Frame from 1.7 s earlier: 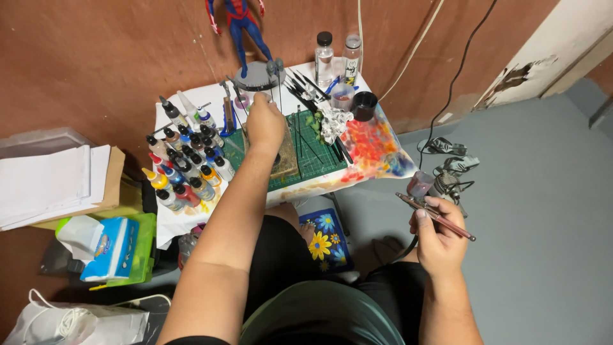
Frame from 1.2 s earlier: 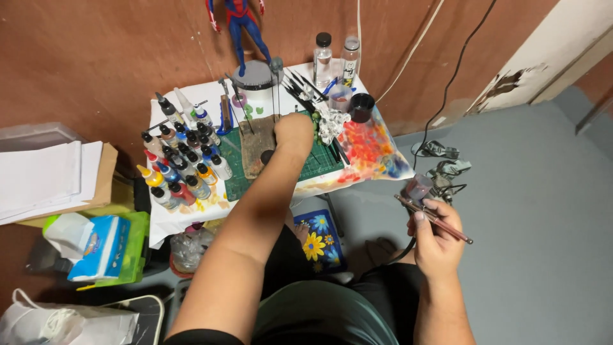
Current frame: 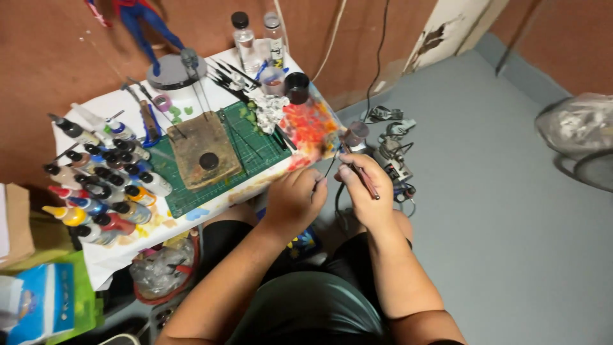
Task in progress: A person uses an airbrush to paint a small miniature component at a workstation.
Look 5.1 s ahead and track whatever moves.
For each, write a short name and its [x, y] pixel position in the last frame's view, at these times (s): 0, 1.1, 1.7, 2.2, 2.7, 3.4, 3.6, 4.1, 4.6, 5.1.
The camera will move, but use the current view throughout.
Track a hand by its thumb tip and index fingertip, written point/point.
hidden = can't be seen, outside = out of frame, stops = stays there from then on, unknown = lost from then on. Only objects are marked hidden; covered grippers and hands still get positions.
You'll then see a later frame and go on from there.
airbrush with red handle and paint cup: [357, 169] [369, 174] [370, 175] [368, 175] [370, 180] [371, 182] [365, 183] [348, 184] stops
thin black clip stick: [329, 169] [337, 198] [338, 199] [336, 199] [340, 203] [344, 201] [343, 199] [338, 207] [340, 209] hidden
small green miniature part: hidden hidden hidden hidden hidden hidden [277, 108] [317, 165] [322, 165] [316, 163]
black stick with gray painted part: [194, 84] [189, 79] [178, 80] [184, 87] stops
left hand: [323, 178]/[318, 180] [198, 101]/[201, 109] [194, 103]/[198, 110] [200, 111]/[202, 115] [235, 112]/[236, 117] [241, 107]/[242, 110] [270, 115]/[275, 104] [311, 169]/[317, 154] [315, 171]/[323, 156] [310, 168]/[319, 154]
right hand: [342, 169]/[340, 160] [355, 170]/[351, 167] [355, 171]/[351, 169] [352, 171]/[348, 168] [352, 176]/[350, 173] [357, 179]/[353, 178] [349, 178]/[347, 177] [333, 180]/[331, 182] [334, 181]/[333, 185] [337, 179]/[336, 183]

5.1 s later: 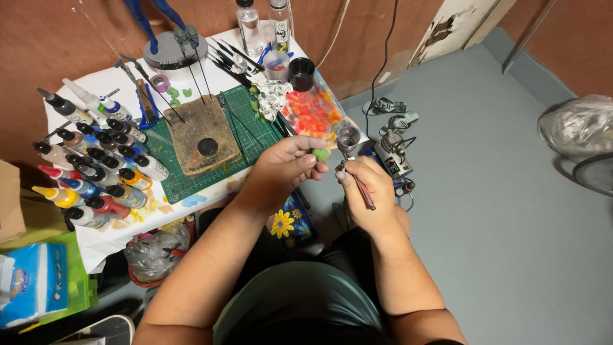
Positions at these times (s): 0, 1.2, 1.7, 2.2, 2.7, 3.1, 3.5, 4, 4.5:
airbrush with red handle and paint cup: [356, 178] [353, 185] [352, 185] [349, 186] [348, 186] [351, 185] [354, 171] [374, 156] [372, 144]
thin black clip stick: hidden hidden hidden hidden hidden [337, 199] [333, 181] [319, 135] [322, 129]
small green miniature part: [321, 153] [322, 164] [327, 168] [325, 170] [325, 171] [333, 163] [346, 144] [330, 103] [336, 101]
left hand: [314, 159]/[324, 144] [318, 166]/[324, 153] [323, 162]/[331, 164] [320, 162]/[329, 169] [319, 161]/[328, 167] [317, 158]/[322, 155] [329, 193]/[329, 186] [315, 159]/[311, 152] [311, 152]/[308, 148]
right hand: [341, 171]/[340, 175] [337, 175]/[338, 176] [333, 177]/[333, 179] [330, 178]/[330, 180] [330, 178]/[329, 181] [332, 176]/[331, 180] [338, 159]/[335, 160] [361, 148]/[356, 141] [362, 139]/[371, 124]

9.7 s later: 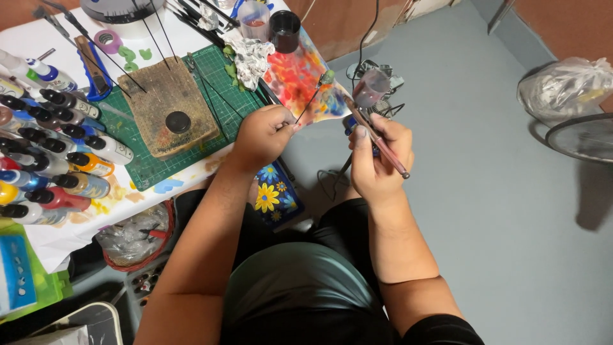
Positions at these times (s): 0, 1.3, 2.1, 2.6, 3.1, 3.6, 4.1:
thin black clip stick: [309, 103] [309, 93] [328, 120] [328, 119] [329, 122] stops
small green miniature part: [328, 77] [321, 53] [331, 73] [332, 74] [332, 77] [332, 80] [333, 83]
left hand: [294, 127]/[296, 124] [304, 129]/[304, 124] [328, 148]/[326, 149] stops

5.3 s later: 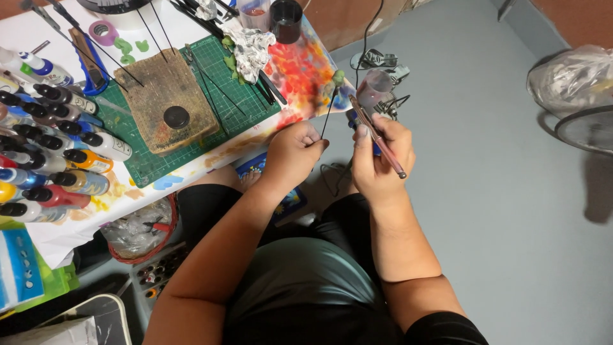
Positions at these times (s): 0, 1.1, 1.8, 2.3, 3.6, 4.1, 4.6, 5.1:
airbrush with red handle and paint cup: [376, 135] [397, 131] [377, 177] [408, 152] [399, 136] [384, 142] [406, 131] [399, 131]
thin black clip stick: [328, 115] [320, 116] [314, 121] [312, 123] [314, 120] [315, 119] [314, 123] [315, 124]
small green miniature part: [338, 78] [331, 86] [322, 92] [326, 98] [329, 92] [329, 91] [328, 100] [329, 100]
left hand: [325, 142]/[319, 141] [315, 139]/[309, 134] [311, 140]/[305, 137] [307, 139]/[301, 137] [307, 139]/[301, 137] [307, 139]/[301, 138] stops
right hand: [367, 127]/[376, 120] [383, 125]/[390, 115] [363, 171]/[353, 161] [396, 149]/[403, 132] [387, 131]/[395, 123] [371, 137]/[379, 127] [392, 128]/[397, 119] [385, 128]/[391, 120]

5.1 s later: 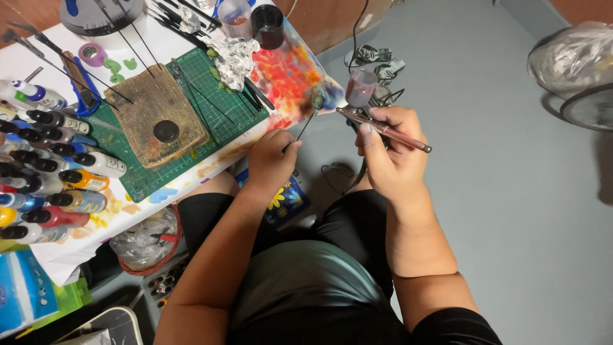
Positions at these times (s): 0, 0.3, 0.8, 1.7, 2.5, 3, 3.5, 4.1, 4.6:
right hand: [368, 125]/[373, 117] [367, 125]/[373, 116] [374, 124]/[377, 115] [368, 129]/[373, 121] [379, 123]/[383, 109] [373, 126]/[378, 115] [375, 121]/[381, 112] [373, 128]/[379, 118] [366, 133]/[373, 124]

